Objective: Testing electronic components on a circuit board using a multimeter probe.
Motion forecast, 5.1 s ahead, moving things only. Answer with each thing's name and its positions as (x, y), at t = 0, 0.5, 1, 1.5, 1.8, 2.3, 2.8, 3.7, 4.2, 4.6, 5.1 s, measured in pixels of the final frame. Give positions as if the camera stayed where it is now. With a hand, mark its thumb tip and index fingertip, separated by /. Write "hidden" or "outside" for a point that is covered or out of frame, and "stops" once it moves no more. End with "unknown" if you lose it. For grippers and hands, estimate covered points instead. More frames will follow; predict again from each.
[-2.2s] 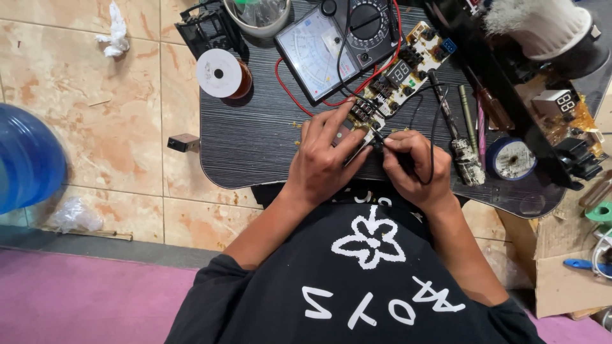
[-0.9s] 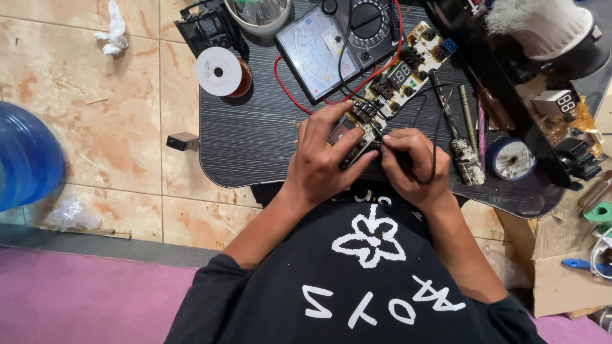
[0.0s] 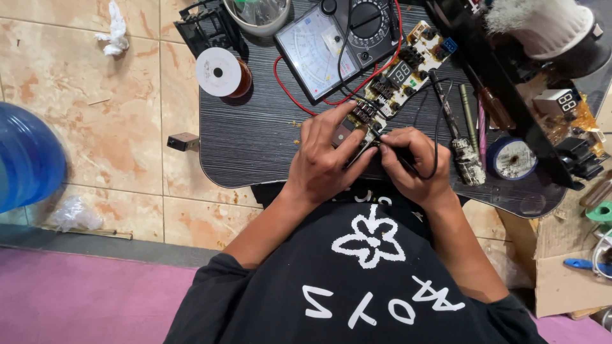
black multimeter probe: (395, 153) (413, 159) (403, 156) (401, 157) (400, 156) (401, 155) (410, 156) (429, 138) (425, 145) (411, 155) (409, 154)
left hand: (376, 146)/(363, 131) (383, 167)/(377, 139) (369, 151)/(360, 123) (369, 147)/(365, 135) (369, 148)/(364, 136) (368, 148)/(364, 135) (370, 147)/(369, 132) (363, 141)/(357, 111) (363, 139)/(356, 109) (365, 143)/(373, 118) (366, 142)/(373, 117)
right hand: (380, 144)/(385, 143) (398, 150)/(401, 150) (389, 147)/(393, 144) (388, 148)/(392, 145) (386, 148)/(391, 145) (386, 147)/(390, 144) (399, 144)/(400, 144) (415, 131)/(407, 128) (397, 139)/(402, 134) (393, 142)/(401, 142) (392, 142)/(400, 141)

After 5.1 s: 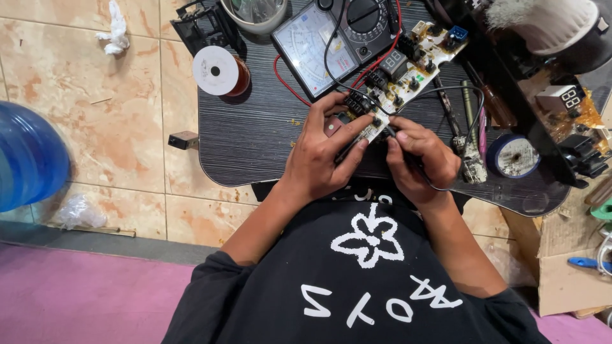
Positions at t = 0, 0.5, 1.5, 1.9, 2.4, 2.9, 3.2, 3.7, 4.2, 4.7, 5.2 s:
long circuit board with digit display: (390, 89) (391, 90) (390, 90) (391, 89) (390, 89) (391, 89) (392, 86) (384, 79) (375, 81) stops
black multimeter probe: (407, 153) (407, 154) (405, 154) (406, 152) (403, 152) (416, 149) (421, 155) (420, 156) (416, 154) stops
left hand: (364, 140)/(371, 115) (363, 141)/(371, 116) (364, 141)/(372, 116) (364, 141)/(371, 117) (359, 140)/(366, 118) (364, 145)/(361, 116) (369, 150)/(337, 87) (378, 151)/(349, 117) (371, 150)/(345, 120) stops

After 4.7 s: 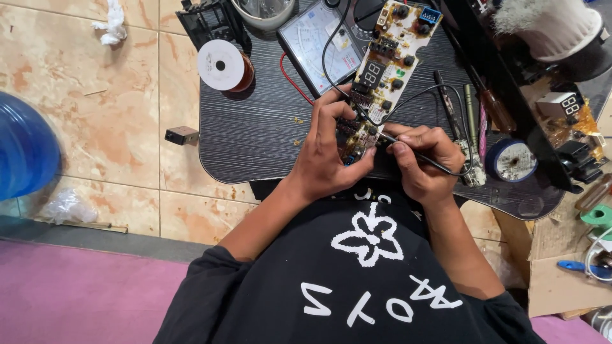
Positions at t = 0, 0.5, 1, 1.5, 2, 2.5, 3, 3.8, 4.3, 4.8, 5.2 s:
long circuit board with digit display: (383, 80) (386, 81) (389, 83) (389, 83) (389, 82) (391, 83) (390, 81) (389, 90) (391, 91) (392, 92) (379, 94)
black multimeter probe: (418, 154) (417, 154) (413, 158) (409, 157) (414, 156) (415, 157) (415, 156) (481, 148) (424, 137) (421, 133) (557, 120)
left hand: (375, 148)/(351, 119) (374, 148)/(352, 119) (375, 147)/(358, 123) (375, 147)/(358, 121) (377, 148)/(358, 103) (376, 147)/(356, 100) (374, 148)/(356, 99) (376, 148)/(362, 106) (370, 141)/(364, 90) (368, 145)/(356, 87) (344, 147)/(353, 97)
right hand: (398, 144)/(404, 145) (399, 146)/(406, 146) (391, 144)/(400, 146) (390, 142)/(399, 146) (394, 144)/(403, 146) (395, 142)/(403, 144) (393, 145)/(402, 147) (472, 130)/(483, 128) (395, 127)/(396, 111) (386, 116)/(394, 120) (527, 74)/(545, 82)

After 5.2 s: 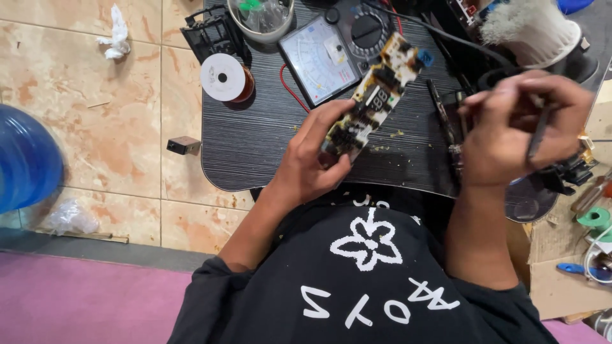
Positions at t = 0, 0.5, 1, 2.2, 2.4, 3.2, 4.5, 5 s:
long circuit board with digit display: (375, 102) (369, 118) (351, 116) (371, 94) (369, 94) (376, 97) stops
black multimeter probe: (541, 124) (556, 150) (452, 83) (447, 191) (426, 150) (428, 122) (401, 124) (403, 136)
analog multimeter: (339, 51) (364, 45) stops
left hand: (342, 154)/(350, 105) (327, 159)/(336, 102) (311, 158)/(322, 112) (345, 142)/(342, 98) (351, 144)/(342, 99) stops
right hand: (511, 81)/(529, 88) (543, 120)/(546, 118) (430, 78)/(430, 71) (427, 170)/(423, 154) (417, 133)/(406, 114) (405, 116)/(403, 112) (382, 118)/(384, 112) (383, 122)/(387, 114)

